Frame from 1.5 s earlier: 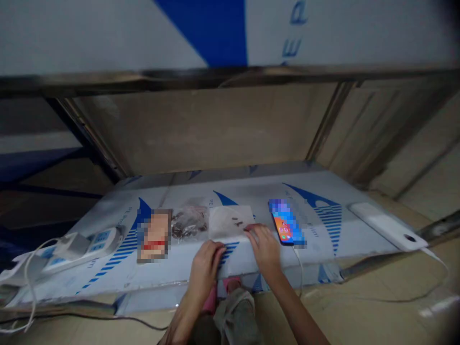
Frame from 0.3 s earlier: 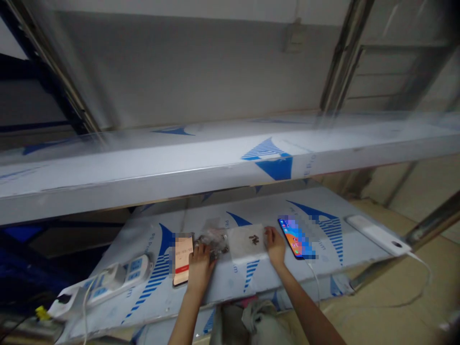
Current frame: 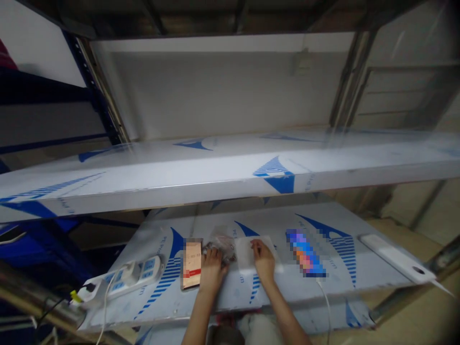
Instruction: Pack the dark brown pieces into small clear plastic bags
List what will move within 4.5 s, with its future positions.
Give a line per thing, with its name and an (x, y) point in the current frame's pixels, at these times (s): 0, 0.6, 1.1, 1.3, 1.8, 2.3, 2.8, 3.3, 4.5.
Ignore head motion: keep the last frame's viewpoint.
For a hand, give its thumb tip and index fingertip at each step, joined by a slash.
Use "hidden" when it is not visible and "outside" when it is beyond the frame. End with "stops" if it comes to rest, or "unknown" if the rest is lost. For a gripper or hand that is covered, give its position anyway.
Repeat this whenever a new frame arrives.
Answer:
small clear plastic bag: (218, 251) (238, 247) (255, 248) (256, 250) (247, 250) (250, 252) (253, 252) (251, 252) (259, 241)
left hand: (227, 261)/(223, 254) (235, 248)/(237, 248) (252, 244)/(255, 244) (256, 246)/(259, 246) (248, 248)/(249, 250) (252, 252)/(254, 254) (253, 252)/(258, 254) (253, 254)/(254, 257) (256, 235)/(255, 231)
right hand: (257, 244)/(253, 242) (245, 244)/(241, 240) (260, 244)/(257, 239) (260, 245)/(258, 240) (250, 246)/(247, 241) (252, 250)/(249, 245) (255, 248)/(251, 248) (255, 248)/(249, 240) (267, 242)/(266, 241)

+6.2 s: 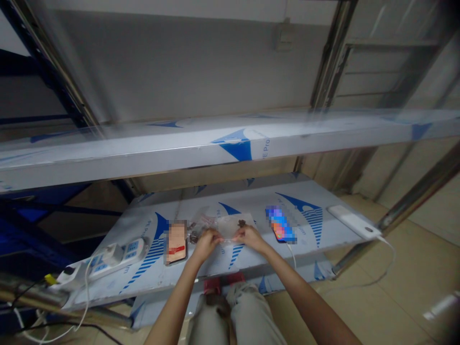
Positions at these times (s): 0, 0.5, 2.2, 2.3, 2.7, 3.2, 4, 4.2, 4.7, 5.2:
small clear plastic bag: (227, 237) (228, 238) (208, 230) (212, 228) hidden hidden hidden hidden hidden hidden
left hand: (222, 239)/(221, 240) (224, 243)/(224, 244) (193, 244)/(203, 235) (200, 244)/(207, 236) (230, 240)/(229, 240) stops
right hand: (235, 239)/(234, 239) (233, 241)/(232, 240) (210, 227)/(212, 233) (215, 229)/(215, 227) (227, 227)/(223, 236) (233, 230)/(223, 235) (230, 235)/(226, 235) (231, 233)/(228, 235) (231, 236)/(226, 236) (232, 233)/(228, 231)

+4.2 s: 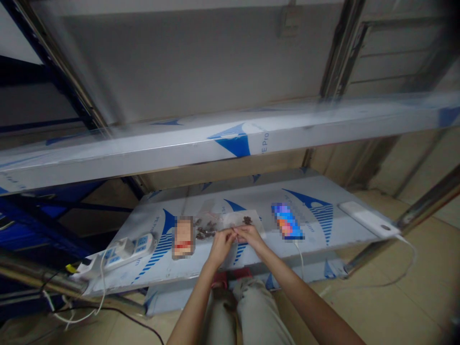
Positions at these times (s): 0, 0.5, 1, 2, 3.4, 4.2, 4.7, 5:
small clear plastic bag: (234, 230) (231, 231) (234, 231) (237, 226) (248, 220) (245, 211) stops
left hand: (236, 234)/(237, 241) (233, 236)/(234, 241) (234, 234)/(235, 239) (238, 227)/(240, 234) (244, 220)/(247, 223) (239, 209)/(242, 210) (243, 209)/(242, 206) (245, 206)/(243, 201)
right hand: (235, 230)/(232, 232) (235, 233)/(230, 232) (236, 229)/(232, 228) (238, 222)/(236, 225) (248, 217)/(246, 220) (248, 206)/(243, 203) (251, 211)/(250, 210) (252, 212)/(251, 211)

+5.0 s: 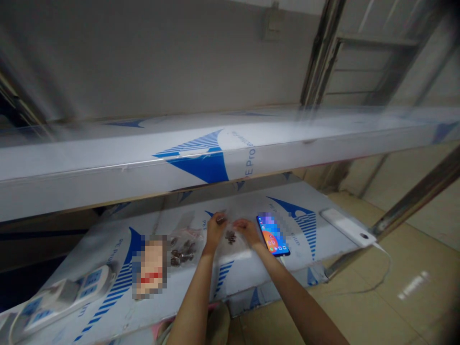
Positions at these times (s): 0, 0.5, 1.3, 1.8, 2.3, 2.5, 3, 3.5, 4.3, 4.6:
small clear plastic bag: (229, 225) (228, 229) (225, 233) (229, 234) (231, 238) (229, 241) (227, 245) (196, 242) hidden hidden
left hand: (228, 222)/(225, 215) (224, 236)/(225, 230) (223, 237)/(222, 236) (226, 238)/(224, 237) (225, 240)/(223, 239) (224, 245)/(222, 242) (223, 251)/(222, 248) (186, 239)/(190, 242) (181, 253)/(184, 250) (187, 239)/(190, 243)
right hand: (235, 228)/(234, 226) (236, 230)/(235, 228) (233, 234)/(233, 228) (236, 234)/(237, 231) (239, 239)/(239, 236) (239, 244)/(239, 240) (228, 251)/(229, 250) (201, 239)/(202, 243) (189, 241)/(192, 240) unknown

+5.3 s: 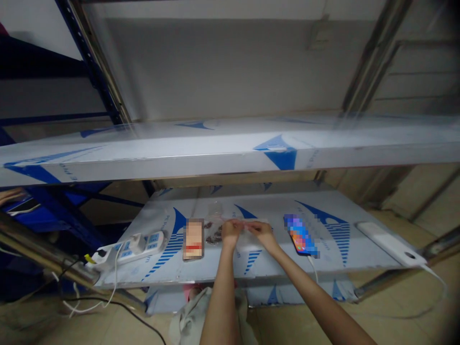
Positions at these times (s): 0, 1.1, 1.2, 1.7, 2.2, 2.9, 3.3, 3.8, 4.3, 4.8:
small clear plastic bag: (244, 226) (252, 231) (254, 231) (257, 229) (260, 224) (255, 225) (256, 221) (257, 223) (258, 227) (259, 228)
left hand: (242, 222)/(244, 225) (252, 231)/(251, 237) (251, 232)/(250, 237) (257, 228)/(257, 230) (256, 220)/(250, 216) (251, 222)/(247, 217) (254, 214)/(252, 210) (255, 221)/(253, 215) (254, 228)/(254, 226) (253, 229)/(256, 229)
right hand: (248, 226)/(244, 225) (258, 231)/(253, 230) (261, 230)/(255, 229) (261, 229)/(259, 230) (269, 220)/(264, 219) (263, 224)/(262, 227) stops

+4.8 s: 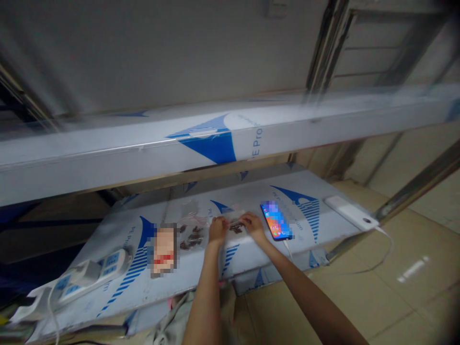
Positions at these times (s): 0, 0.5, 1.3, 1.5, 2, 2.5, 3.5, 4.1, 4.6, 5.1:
small clear plastic bag: (234, 222) (229, 224) (205, 228) (195, 218) hidden hidden hidden hidden hidden hidden
small clear plastic bag: hidden hidden hidden hidden hidden (195, 235) (205, 230) (225, 229) stops
left hand: (228, 224)/(231, 224) (224, 230)/(226, 231) (198, 227)/(202, 229) (190, 233)/(184, 232) (196, 243)/(190, 239) (197, 242)/(192, 238) (199, 220)/(208, 230) (223, 226)/(224, 230) (227, 231)/(228, 229) (225, 230)/(227, 232)
right hand: (241, 219)/(239, 222) (236, 224)/(235, 225) (207, 226)/(208, 230) (198, 211)/(198, 217) (197, 220)/(202, 220) (200, 226)/(204, 221) (207, 227)/(204, 227) (227, 226)/(222, 224) (226, 226)/(225, 229) (226, 225)/(224, 228)

